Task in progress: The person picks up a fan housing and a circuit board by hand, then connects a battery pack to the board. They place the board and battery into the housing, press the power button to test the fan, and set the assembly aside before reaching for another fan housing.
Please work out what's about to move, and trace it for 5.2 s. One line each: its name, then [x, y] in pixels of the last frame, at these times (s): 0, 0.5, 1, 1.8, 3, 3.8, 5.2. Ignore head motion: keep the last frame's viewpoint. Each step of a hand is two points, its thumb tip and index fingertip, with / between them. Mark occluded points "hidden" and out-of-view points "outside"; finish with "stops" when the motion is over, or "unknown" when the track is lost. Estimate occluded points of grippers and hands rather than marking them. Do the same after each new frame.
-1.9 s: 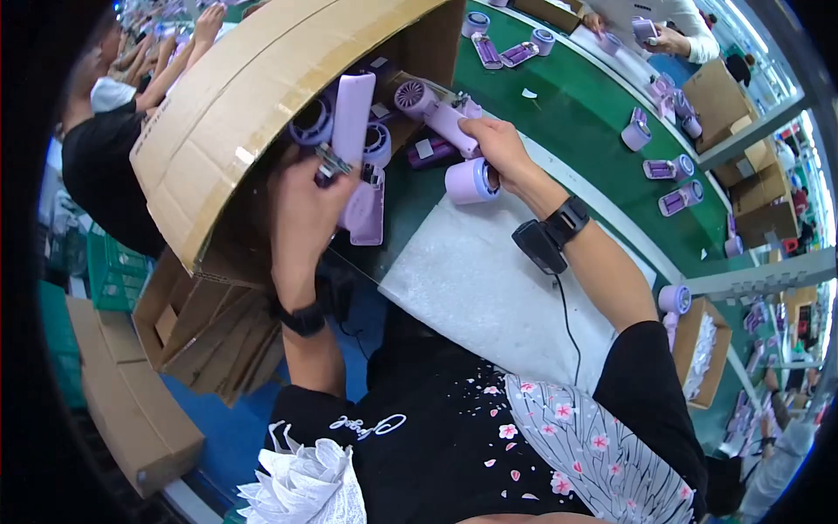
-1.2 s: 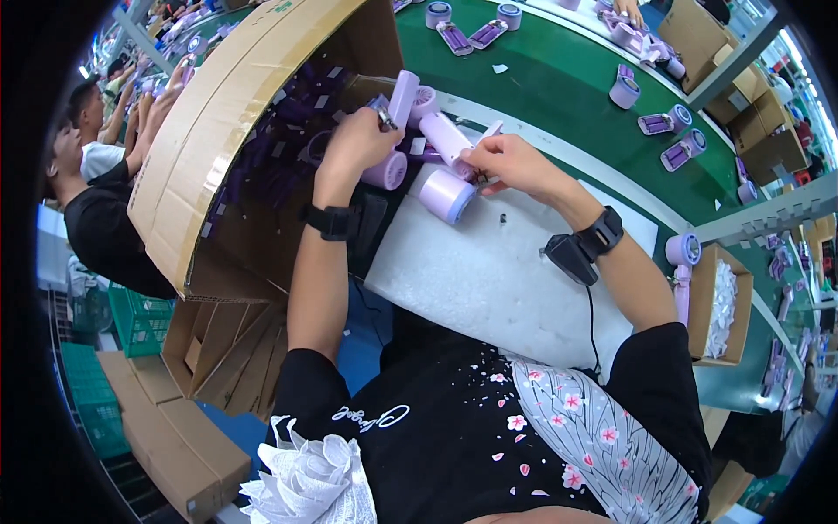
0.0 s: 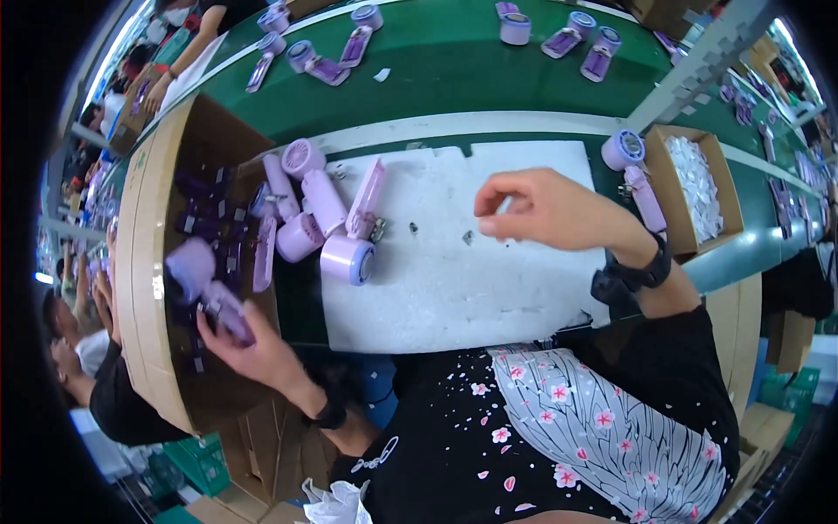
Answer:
lilac handheld fan housing: [209, 291] [534, 196] [516, 198] [496, 197] [504, 191] [530, 197] [530, 197]
purple battery pack: hidden hidden hidden [526, 213] [524, 224] [581, 216] [609, 173]
small green circuit board: hidden [536, 195] [518, 202] [492, 207] hidden [531, 212] [542, 211]
left hand: [250, 303]/[207, 305] [403, 249]/[378, 207] [225, 242]/[223, 242] [486, 228]/[488, 202] [490, 225]/[485, 206] [523, 229]/[516, 206] [520, 213]/[545, 196]
right hand: [482, 237]/[481, 222] [530, 196]/[542, 154] [517, 215]/[535, 152] [504, 226]/[517, 198] [506, 222]/[513, 199] [546, 220]/[551, 201] [569, 189]/[580, 163]

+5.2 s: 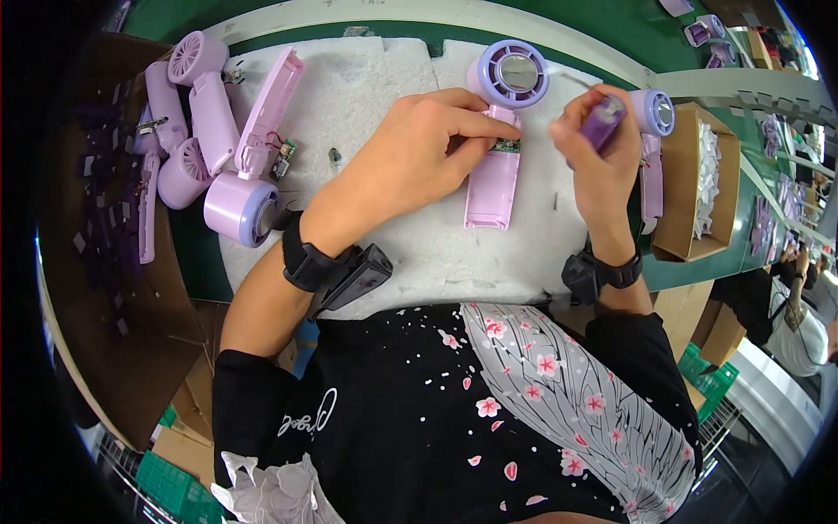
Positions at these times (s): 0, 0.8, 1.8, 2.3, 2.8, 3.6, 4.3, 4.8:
lilac handheld fan housing: [500, 131] [497, 127] [494, 124] [494, 124] [494, 122] [497, 124] [488, 110] [483, 102]
purple battery pack: [601, 124] [567, 164] [529, 187] [528, 188] [527, 185] [543, 157] [544, 163] [543, 150]
small green circuit board: [505, 144] [504, 135] [494, 138] [494, 137] [494, 136] [496, 137] [487, 120] [482, 109]
left hand: [477, 141]/[513, 126] [484, 147]/[506, 123] [474, 152]/[506, 122] [466, 148]/[506, 122] [459, 151]/[507, 121] [466, 147]/[503, 119] [464, 137]/[503, 107] [463, 127]/[494, 95]
right hand: [545, 126]/[567, 99] [519, 146]/[524, 138] [494, 173]/[502, 170] [491, 171]/[497, 165] [490, 171]/[496, 165] [498, 148]/[509, 113] [526, 179]/[519, 114] [552, 128]/[549, 109]

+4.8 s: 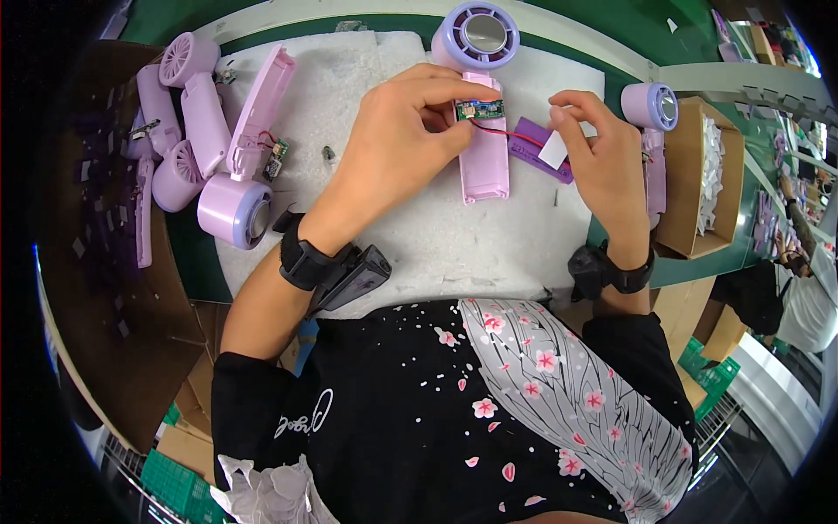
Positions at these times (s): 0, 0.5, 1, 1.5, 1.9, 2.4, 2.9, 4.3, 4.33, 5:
purple battery pack: [542, 149] [532, 139] [534, 144] [529, 141] [533, 134] [529, 153] [535, 177] [479, 161] [480, 161] [470, 156]
left hand: [461, 127]/[491, 94] [454, 126]/[489, 95] [461, 132]/[490, 100] [455, 127]/[487, 96] [458, 120]/[484, 91] [450, 114]/[485, 84] [463, 124]/[485, 89] [449, 119]/[483, 89] [449, 119]/[483, 89] [463, 135]/[490, 89]
right hand: [551, 127]/[548, 107] [548, 155]/[554, 142] [555, 155]/[557, 147] [544, 153]/[548, 143] [604, 119]/[611, 98] [523, 168]/[513, 103] [560, 245]/[512, 100] [487, 202]/[487, 136] [487, 202]/[489, 137] [478, 193]/[497, 153]

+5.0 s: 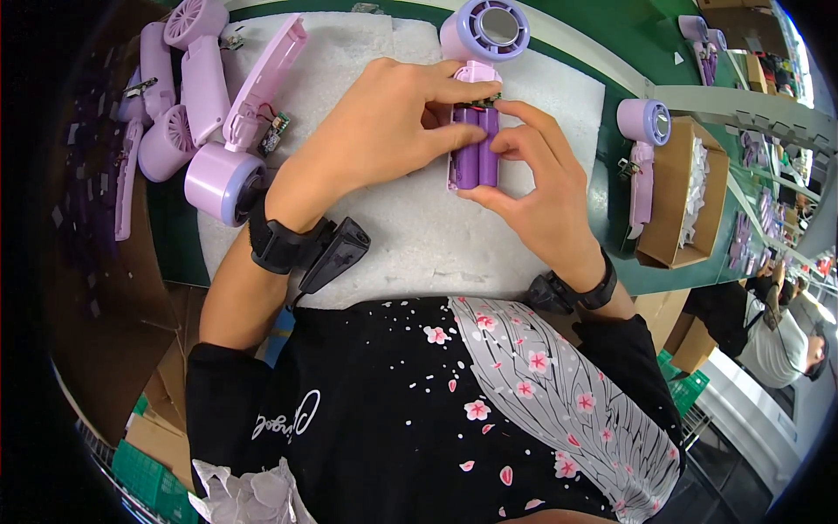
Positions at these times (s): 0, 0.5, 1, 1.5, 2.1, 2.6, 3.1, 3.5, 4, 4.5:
lilac handheld fan housing: [478, 89] [483, 89] [482, 104] [499, 60] outside stops
lilac handheld fan housing: [128, 162] [128, 162] [128, 162] [128, 162] [170, 132] [129, 179] [493, 162] [502, 116] [493, 120] [500, 128]
purple battery pack: [475, 147] [476, 144] [476, 168] [490, 113] outside stops
small green circuit board: [483, 101] [477, 109] [471, 117] hidden hidden hidden hidden hidden hidden hidden
small green circuit board: hidden hidden hidden hidden hidden hidden [463, 172] [468, 114] [459, 118] hidden
left hand: [463, 127]/[495, 85] [456, 147]/[474, 91] [466, 158]/[492, 100] [483, 131]/[507, 80] [183, 100]/[176, 55] [113, 155]/[82, 134] [440, 134]/[409, 59] [145, 123]/[129, 109] [77, 169]/[75, 164] [503, 161]/[507, 123]
right hand: [470, 186]/[494, 148] [461, 161]/[478, 118] [484, 144]/[488, 130] [495, 130]/[513, 67] [466, 128]/[460, 106] [478, 126]/[476, 102] [492, 158]/[493, 101] [500, 135]/[509, 96] [502, 133]/[514, 96] [496, 169]/[526, 121]

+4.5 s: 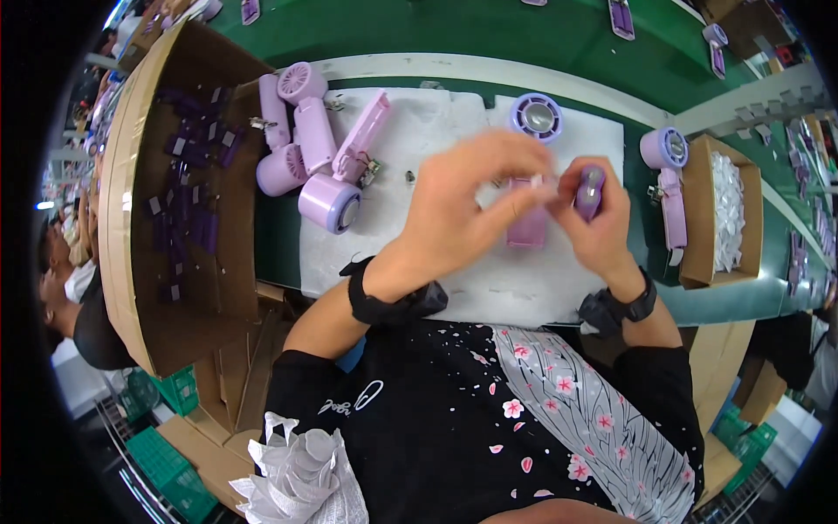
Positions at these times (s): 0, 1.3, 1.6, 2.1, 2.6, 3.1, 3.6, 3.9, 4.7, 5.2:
purple battery pack: [589, 194] [554, 226] [588, 200] [583, 198] [569, 208] [581, 206] [575, 202] [571, 206] [565, 198] [571, 196]
small green circuit board: hidden [513, 197] [511, 189] [509, 185] [507, 179] [505, 180] [512, 181] [511, 179] [532, 177] [537, 177]
left hand: [537, 195]/[535, 166] [491, 211]/[517, 203] [512, 206]/[525, 189] [517, 201]/[520, 185] [518, 191]/[518, 185] [512, 203]/[523, 181] [511, 200]/[515, 172] [508, 198]/[510, 173] [508, 191]/[525, 160] [507, 188]/[521, 170]
right hand: [542, 211]/[562, 169] [539, 212]/[532, 194] [549, 192]/[557, 164] [545, 187]/[552, 179] [530, 202]/[535, 198] [541, 201]/[541, 195] [538, 197]/[542, 194] [533, 200]/[538, 193] [532, 192]/[540, 160] [533, 192]/[543, 158]

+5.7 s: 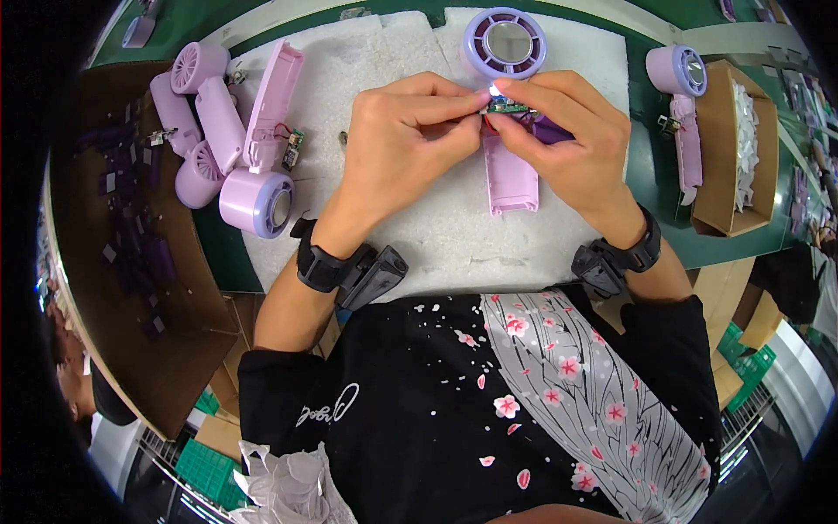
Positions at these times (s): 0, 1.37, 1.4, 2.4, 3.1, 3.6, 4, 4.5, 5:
lilac handheld fan housing: [508, 111] [512, 114] [512, 114] [509, 122] [469, 98] [471, 92] [470, 92] [477, 91] [465, 82]
purple battery pack: [550, 128] [570, 142] [570, 142] [551, 143] [531, 130] [524, 123] [526, 121] [527, 120] [531, 110]
small green circuit board: [507, 105] [510, 124] [510, 124] hidden [469, 107] [472, 98] [472, 97] [478, 96] [468, 88]
left hand: [472, 122]/[483, 97] [484, 133]/[496, 95] [484, 133]/[496, 96] [476, 143]/[513, 120] [449, 126]/[476, 93] [451, 118]/[482, 86] [454, 117]/[482, 84] [458, 115]/[486, 82] [447, 108]/[477, 75]
right hand: [501, 118]/[501, 83] [527, 135]/[523, 110] [527, 135]/[523, 111] [526, 152]/[537, 120] [543, 136]/[544, 121] [536, 139]/[538, 129] [544, 136]/[545, 129] [544, 137]/[546, 132] [614, 41]/[618, 28]

